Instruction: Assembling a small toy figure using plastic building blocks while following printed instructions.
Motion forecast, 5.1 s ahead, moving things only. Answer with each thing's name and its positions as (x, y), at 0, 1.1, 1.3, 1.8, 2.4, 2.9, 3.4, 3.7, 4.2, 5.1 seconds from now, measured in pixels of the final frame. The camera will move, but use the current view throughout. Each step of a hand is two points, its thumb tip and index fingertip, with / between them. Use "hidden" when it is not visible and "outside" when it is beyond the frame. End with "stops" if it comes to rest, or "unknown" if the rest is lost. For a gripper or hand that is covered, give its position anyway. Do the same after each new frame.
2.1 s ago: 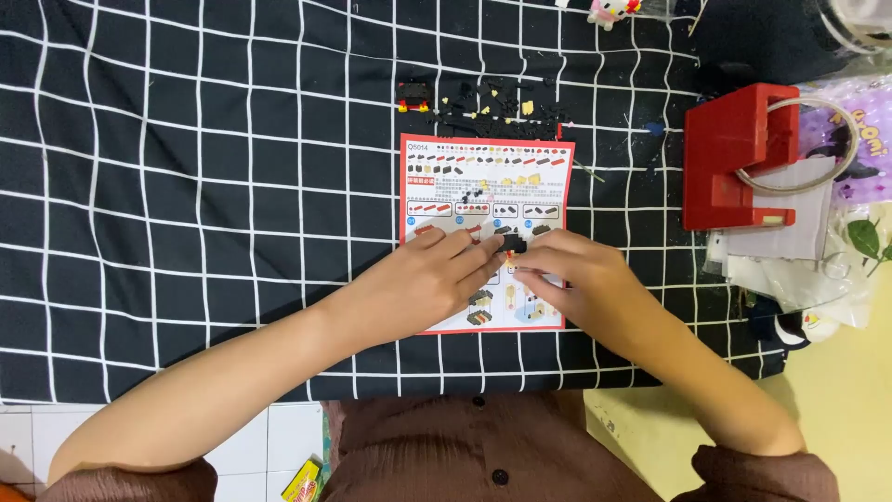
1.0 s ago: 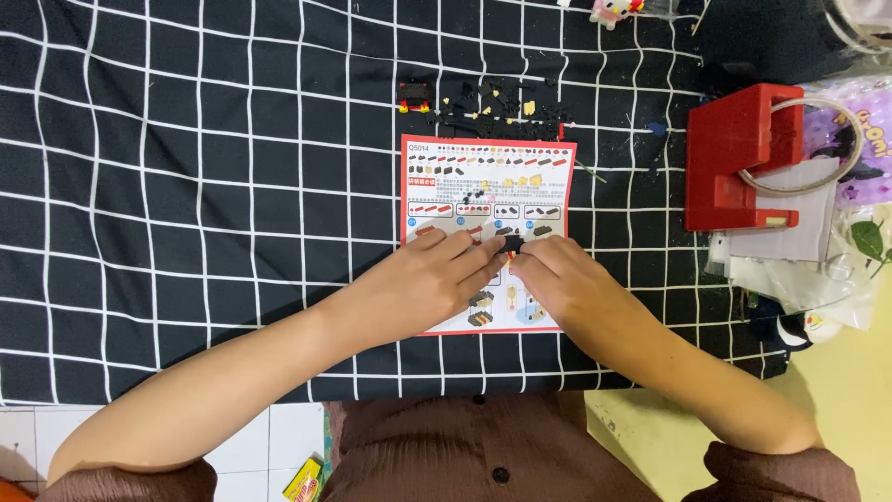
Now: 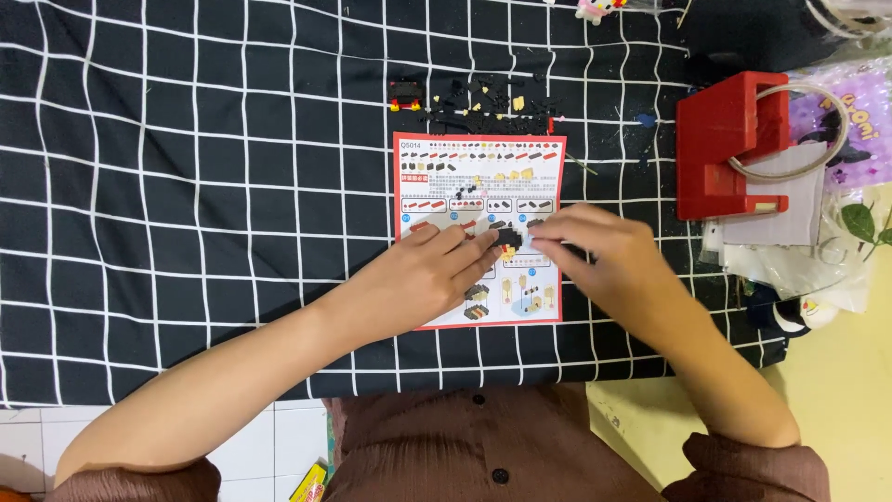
small tan brick: (514, 174) (514, 174) (514, 174) (514, 174) (514, 174) (516, 175) (513, 226) (512, 256) stops
left hand: (466, 280)/(491, 260) (468, 286)/(500, 269) (467, 290)/(500, 269) (468, 295)/(503, 267) (463, 294)/(506, 267) (463, 294)/(506, 271) (466, 292)/(500, 268) (466, 281)/(511, 265) stops
right hand: (539, 246)/(526, 244) (523, 256)/(510, 239) (524, 256)/(512, 239) (522, 256)/(510, 244) (521, 257)/(514, 245) (530, 186)/(519, 185) (529, 216)/(537, 213) (521, 263)/(527, 255) (524, 265)/(514, 250) (515, 257)/(520, 258)

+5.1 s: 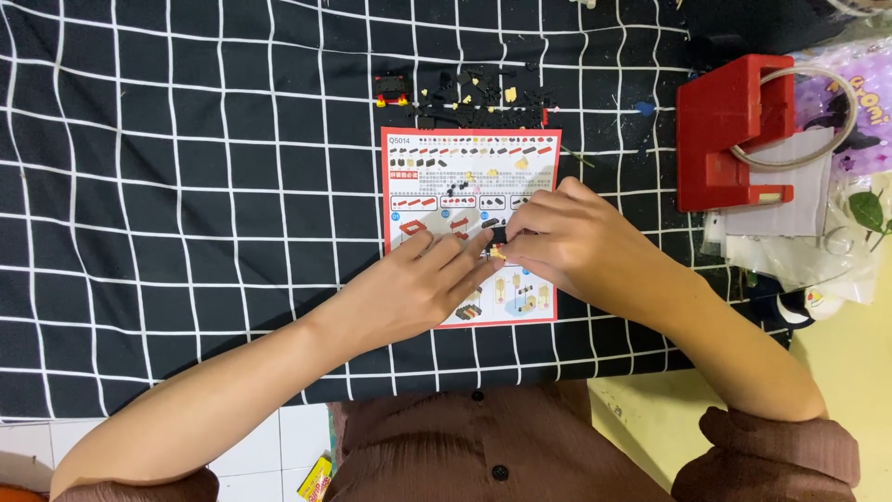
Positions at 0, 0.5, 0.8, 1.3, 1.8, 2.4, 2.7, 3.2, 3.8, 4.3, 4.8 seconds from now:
tiny tan brick: (493, 173) (493, 173) (493, 173) (493, 173) (493, 173) (501, 199) (515, 221) (523, 224) (494, 252) (492, 247) hidden
left hand: (454, 277)/(504, 259) (449, 275)/(504, 260) (452, 281)/(492, 264) (455, 282)/(489, 265) (458, 277)/(488, 256) (450, 269)/(485, 248) (448, 269)/(483, 248) (453, 270)/(484, 250) stops
right hand: (508, 256)/(513, 257) (508, 251)/(527, 261) (511, 255)/(514, 261) (505, 261)/(505, 265) (523, 210)/(520, 205) (504, 197)/(509, 204) (521, 221)/(527, 232) (527, 231)/(526, 231) (497, 257)/(500, 255) (495, 256)/(500, 262) (518, 247)/(511, 247)

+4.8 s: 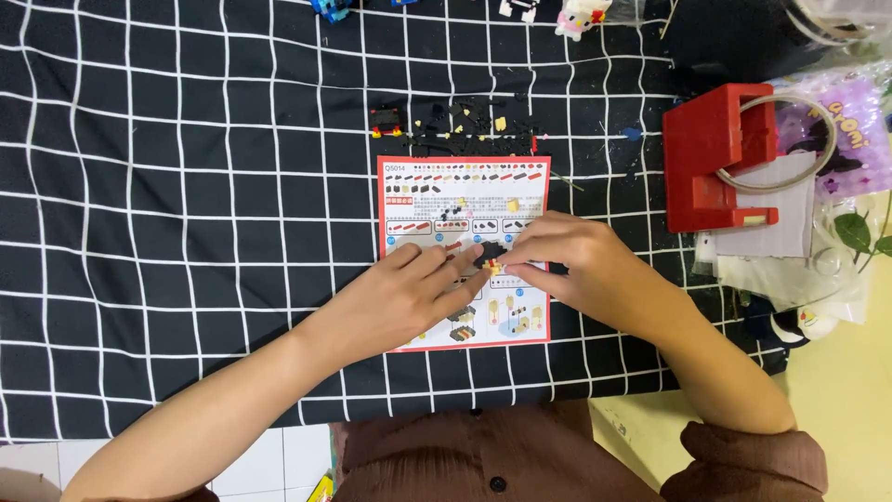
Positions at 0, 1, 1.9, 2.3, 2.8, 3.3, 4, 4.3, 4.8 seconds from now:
black, tan and red block assembly: (492, 257) (490, 256) (493, 256) (492, 257) (489, 259) (493, 272) (490, 279) stops
left hand: (449, 294)/(480, 278) (441, 296)/(480, 273) (457, 299)/(493, 277) (468, 294)/(485, 277) (474, 274)/(485, 272) (485, 287)/(489, 281) (482, 299)/(469, 294) (433, 228)/(433, 226) (464, 284)/(461, 277)
right hand: (511, 269)/(504, 269) (502, 271)/(502, 278) (513, 268)/(503, 268) (513, 274)/(504, 270) (502, 276)/(496, 269) (511, 288)/(493, 258) (520, 252)/(511, 243) (472, 212)/(463, 214) (460, 219)/(463, 219)

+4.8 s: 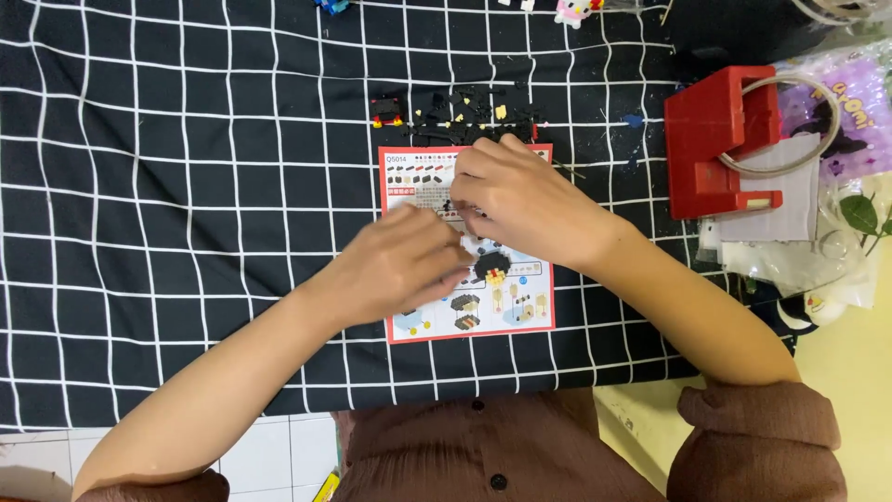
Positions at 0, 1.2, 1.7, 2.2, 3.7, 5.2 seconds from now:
left hand: (467, 271)/(464, 264) (480, 293)/(485, 281) (478, 292)/(485, 279) (469, 286)/(482, 278) (467, 291)/(487, 284) (469, 295)/(486, 283)
right hand: (463, 208)/(466, 208) (507, 277)/(522, 284) (507, 277)/(519, 284) (505, 276)/(521, 283) (506, 274)/(525, 285) (500, 270)/(524, 282)

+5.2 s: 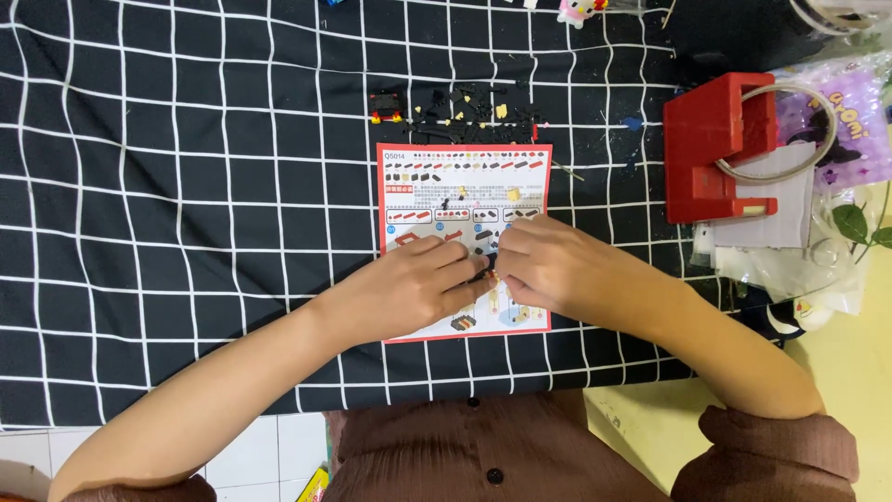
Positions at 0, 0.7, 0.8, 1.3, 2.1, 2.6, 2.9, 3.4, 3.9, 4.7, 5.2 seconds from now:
black, tan and red block assembly: (492, 266) (495, 263) (493, 258) (494, 256) (482, 257) stops
left hand: (467, 296)/(484, 284) (474, 296)/(482, 289) (467, 293)/(481, 283) (458, 274)/(477, 268) (473, 272)/(477, 251) (474, 267)/(476, 251) (473, 265)/(475, 255) (472, 265)/(475, 257) (480, 267)/(481, 252) (480, 268)/(474, 242) (478, 274)/(471, 248)
right hand: (498, 271)/(522, 284) (458, 208)/(461, 211) (448, 207)/(451, 212) (492, 224)/(489, 220) (493, 275)/(494, 276) (498, 273)/(496, 275) (493, 270)/(490, 274) (496, 264)/(494, 268) (505, 261)/(501, 261) (503, 258)/(499, 250) (505, 247)/(497, 241)

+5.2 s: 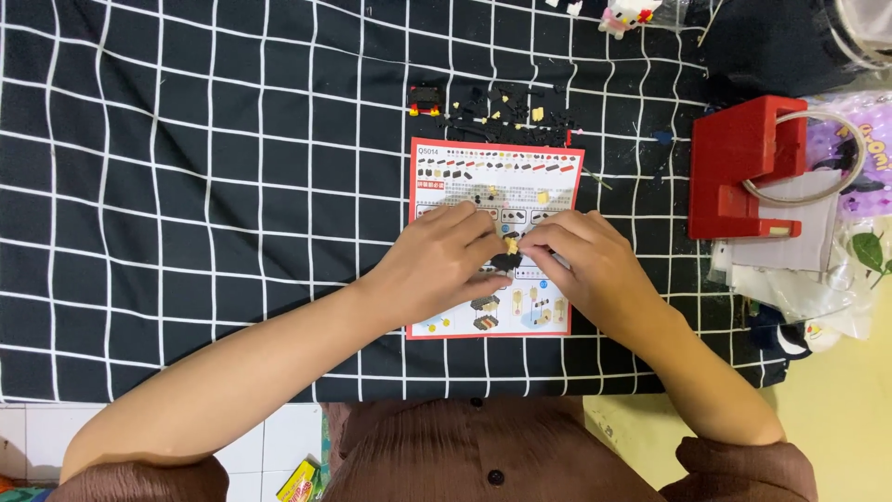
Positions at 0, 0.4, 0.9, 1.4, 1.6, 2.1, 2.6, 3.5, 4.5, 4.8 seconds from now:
left hand: (503, 276)/(499, 249) (504, 273)/(501, 248) (502, 274)/(503, 247) (502, 275)/(504, 246) (502, 275)/(504, 244) (503, 274)/(509, 239) (502, 274)/(511, 237) (502, 278)/(512, 235) (488, 268)/(501, 237) (643, 437)/(651, 486)
right hand: (531, 250)/(523, 243) (527, 254)/(520, 250) (520, 253)/(517, 244) (518, 251)/(519, 228) (521, 251)/(520, 227) (518, 255)/(510, 228) (518, 254)/(508, 232) (517, 249)/(504, 246) (530, 262)/(513, 246) (541, 278)/(506, 248)

